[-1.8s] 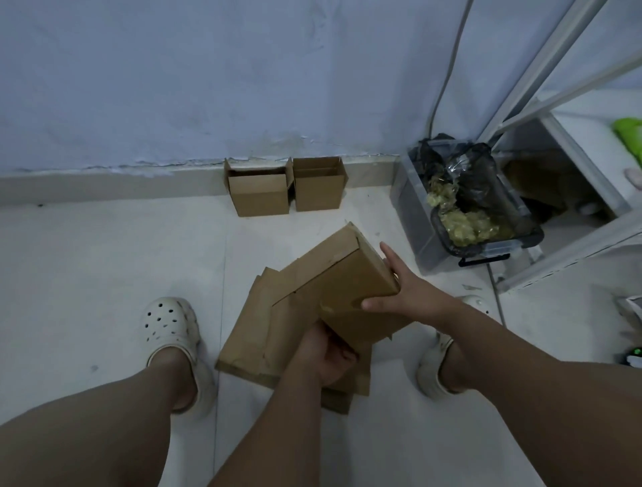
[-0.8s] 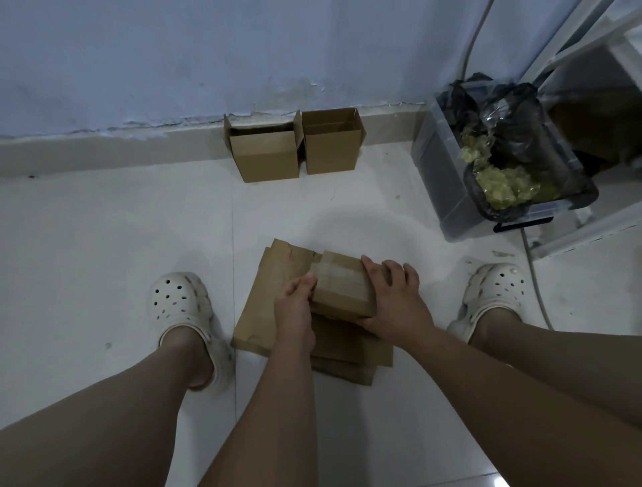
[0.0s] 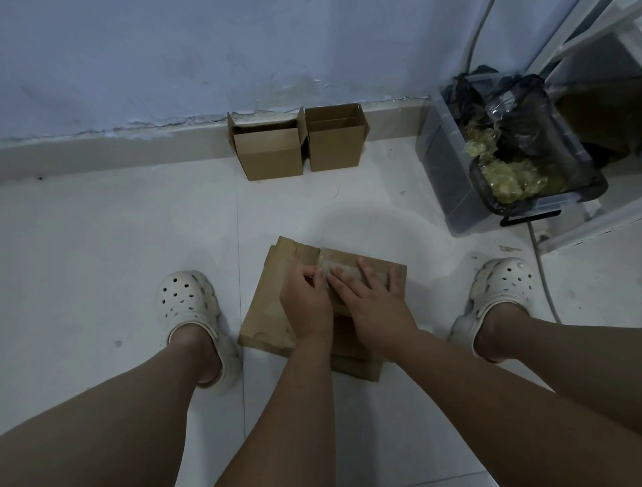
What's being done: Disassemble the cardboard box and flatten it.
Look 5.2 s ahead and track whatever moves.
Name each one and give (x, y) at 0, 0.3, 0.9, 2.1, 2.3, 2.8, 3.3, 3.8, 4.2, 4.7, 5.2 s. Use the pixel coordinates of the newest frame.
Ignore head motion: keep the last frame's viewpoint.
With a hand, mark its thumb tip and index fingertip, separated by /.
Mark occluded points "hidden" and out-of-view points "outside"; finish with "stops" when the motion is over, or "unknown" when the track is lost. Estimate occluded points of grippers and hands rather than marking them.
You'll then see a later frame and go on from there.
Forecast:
strip of clear packing tape: (329, 269) (336, 268) hidden (401, 272) (401, 287) (404, 280) (430, 286) (433, 286) (412, 283) (416, 287) (408, 292)
left hand: (317, 267)/(320, 275) (330, 264)/(333, 272) (365, 253)/(366, 267) (365, 277)/(358, 253) (365, 273)/(360, 247) (379, 278)/(363, 247) stops
right hand: (353, 302)/(329, 264) (356, 303)/(331, 261) (351, 274)/(345, 278) (398, 274)/(391, 281) (421, 285)/(418, 285) (386, 289)/(398, 299) (427, 294)/(440, 286) (429, 292)/(425, 280) (415, 290)/(412, 266) (430, 247)/(420, 298) (413, 286)/(401, 284)

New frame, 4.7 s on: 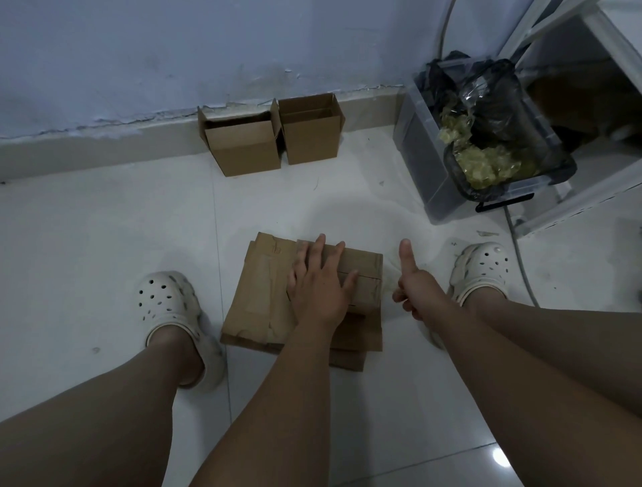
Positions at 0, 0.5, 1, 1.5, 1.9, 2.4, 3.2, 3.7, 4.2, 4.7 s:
strip of clear packing tape: (393, 276) (387, 281) (388, 285) (387, 293) (387, 296) (395, 299) (407, 302) (400, 229) (352, 236) hidden
right hand: (404, 236)/(397, 287) (391, 275)/(380, 274) (406, 248)/(382, 283) (387, 272)/(378, 276) (388, 286)/(383, 286) (383, 297)/(374, 291) (414, 297)/(418, 296) (404, 221)/(387, 248) (337, 233)/(344, 236) (347, 215)/(353, 249)

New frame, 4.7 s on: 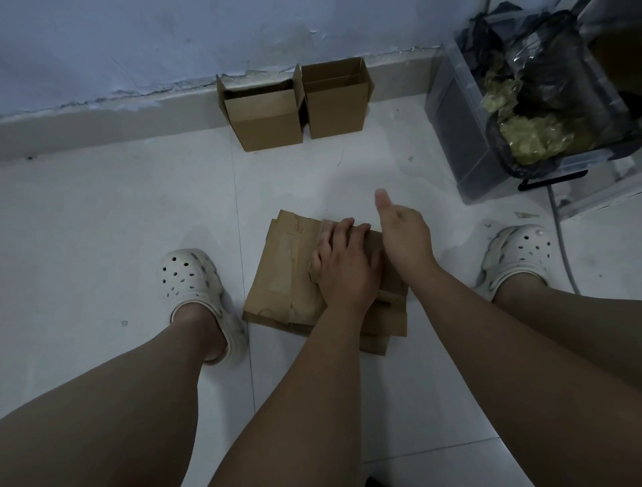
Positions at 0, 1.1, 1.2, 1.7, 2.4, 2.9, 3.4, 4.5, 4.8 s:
small brown cardboard box: (366, 261) (373, 261) (373, 261) (375, 262) (374, 259) (373, 259) (368, 264) (375, 274) (379, 256)
strip of clear packing tape: hidden hidden hidden (508, 144) (521, 132) hidden hidden hidden hidden
left hand: (378, 243)/(365, 223) (377, 244)/(364, 221) (377, 241)/(363, 219) (377, 243)/(364, 222) (376, 244)/(362, 223) (373, 243)/(353, 212) (353, 242)/(311, 227) (362, 278)/(346, 263) (332, 270)/(342, 269)
right hand: (378, 193)/(383, 229) (414, 183)/(418, 167) (425, 172)/(443, 174) (504, 148)/(516, 143) (522, 145)/(526, 140) (417, 226)/(413, 221) (421, 251)/(397, 251) (384, 270)/(415, 246) (402, 261)/(438, 210)

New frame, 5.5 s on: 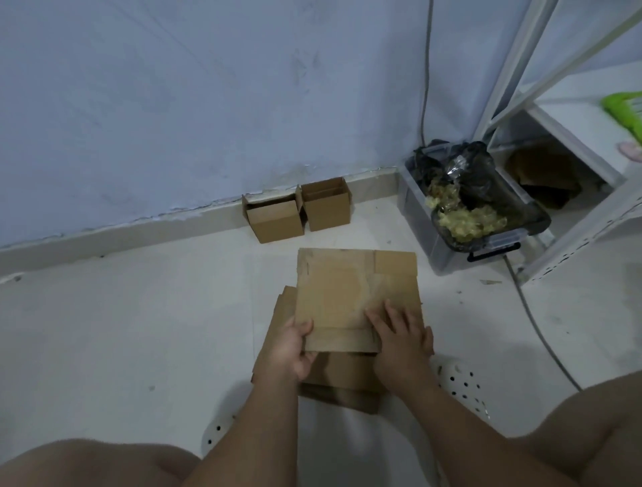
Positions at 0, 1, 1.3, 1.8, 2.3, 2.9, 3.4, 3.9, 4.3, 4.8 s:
small brown cardboard box: (356, 299) (315, 293) (316, 295) (298, 248) (306, 246) stops
small brown cardboard box: (274, 217) (274, 217) (274, 217) (274, 217) (273, 212) (258, 218) (290, 212) (317, 242) (309, 266) (329, 271)
stack of flattened cardboard: (331, 367) (322, 355) (323, 356) (320, 329) (326, 332) stops
strip of clear packing tape: hidden hidden hidden hidden hidden hidden hidden (337, 212) (318, 245) (328, 264)
left hand: (312, 322)/(315, 311) (294, 339)/(269, 337) (300, 329)/(256, 346) (294, 299)/(260, 312) (281, 221)/(276, 199) (265, 220)/(269, 220) (277, 221)/(276, 220) (258, 239)/(299, 235) (255, 275)/(293, 272) (291, 277)/(298, 281)
right hand: (379, 347)/(366, 305) (365, 345)/(384, 339) (358, 349)/(382, 353) (363, 291)/(363, 262) (321, 307)/(321, 274) (321, 304)/(321, 273) (343, 210)/(337, 229) (360, 223)/(346, 229) (346, 252)/(341, 241) (353, 254)/(357, 234)

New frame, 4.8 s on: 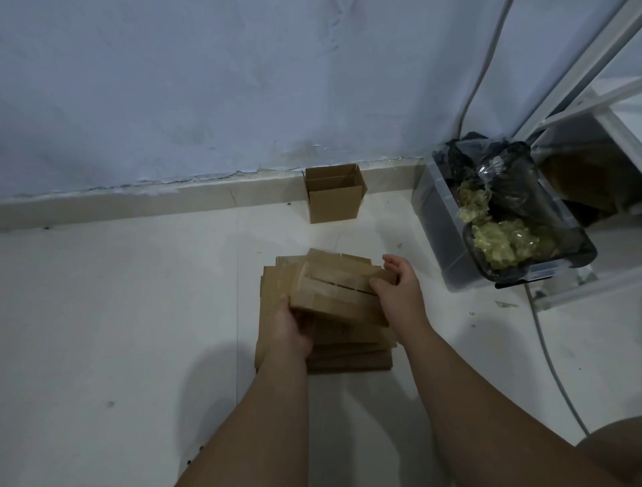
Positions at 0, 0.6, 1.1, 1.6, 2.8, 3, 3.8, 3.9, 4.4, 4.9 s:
small brown cardboard box: (339, 291) (337, 314) (336, 334) (337, 331) (328, 326) stops
strip of clear packing tape: (339, 284) (336, 305) (338, 336) (339, 330) (328, 321) (328, 322) (329, 320) (328, 321) (329, 326) (338, 327)
left hand: (291, 294)/(298, 295) (310, 290)/(302, 294) (315, 317)/(303, 326) (308, 311)/(296, 318) (360, 337)/(359, 305) (359, 341)/(359, 305) stops
right hand: (373, 279)/(381, 254) (359, 296)/(368, 301) (363, 323)/(366, 326) (370, 322)/(366, 329) (368, 345)/(363, 344) (373, 338)/(368, 341) (366, 349)/(362, 342) (365, 350)/(360, 343) (368, 351)/(367, 340) (365, 332)/(363, 337)

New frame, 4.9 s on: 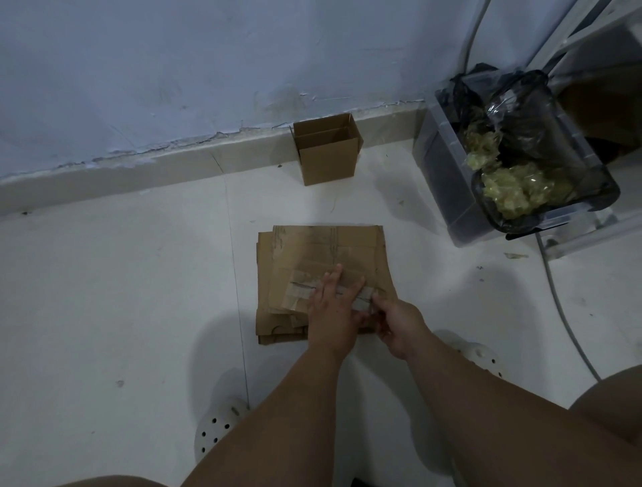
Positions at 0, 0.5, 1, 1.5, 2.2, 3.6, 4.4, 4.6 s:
strip of clear packing tape: (341, 293) (343, 291) (338, 284) (304, 284) (288, 268) (281, 245) (281, 253) (284, 252)
left hand: (363, 308)/(361, 272) (360, 304)/(360, 269) (354, 299)/(353, 279) (342, 280)/(346, 271) (297, 271)/(309, 266) (317, 255)/(300, 260) (301, 262)/(293, 264) (292, 259)/(291, 266)
right hand: (370, 296)/(367, 302) (375, 293)/(376, 298) (353, 280)/(353, 281) (360, 296)/(361, 289) (345, 322)/(326, 286) (331, 305)/(327, 274) (339, 304)/(327, 273) (341, 303)/(329, 272)

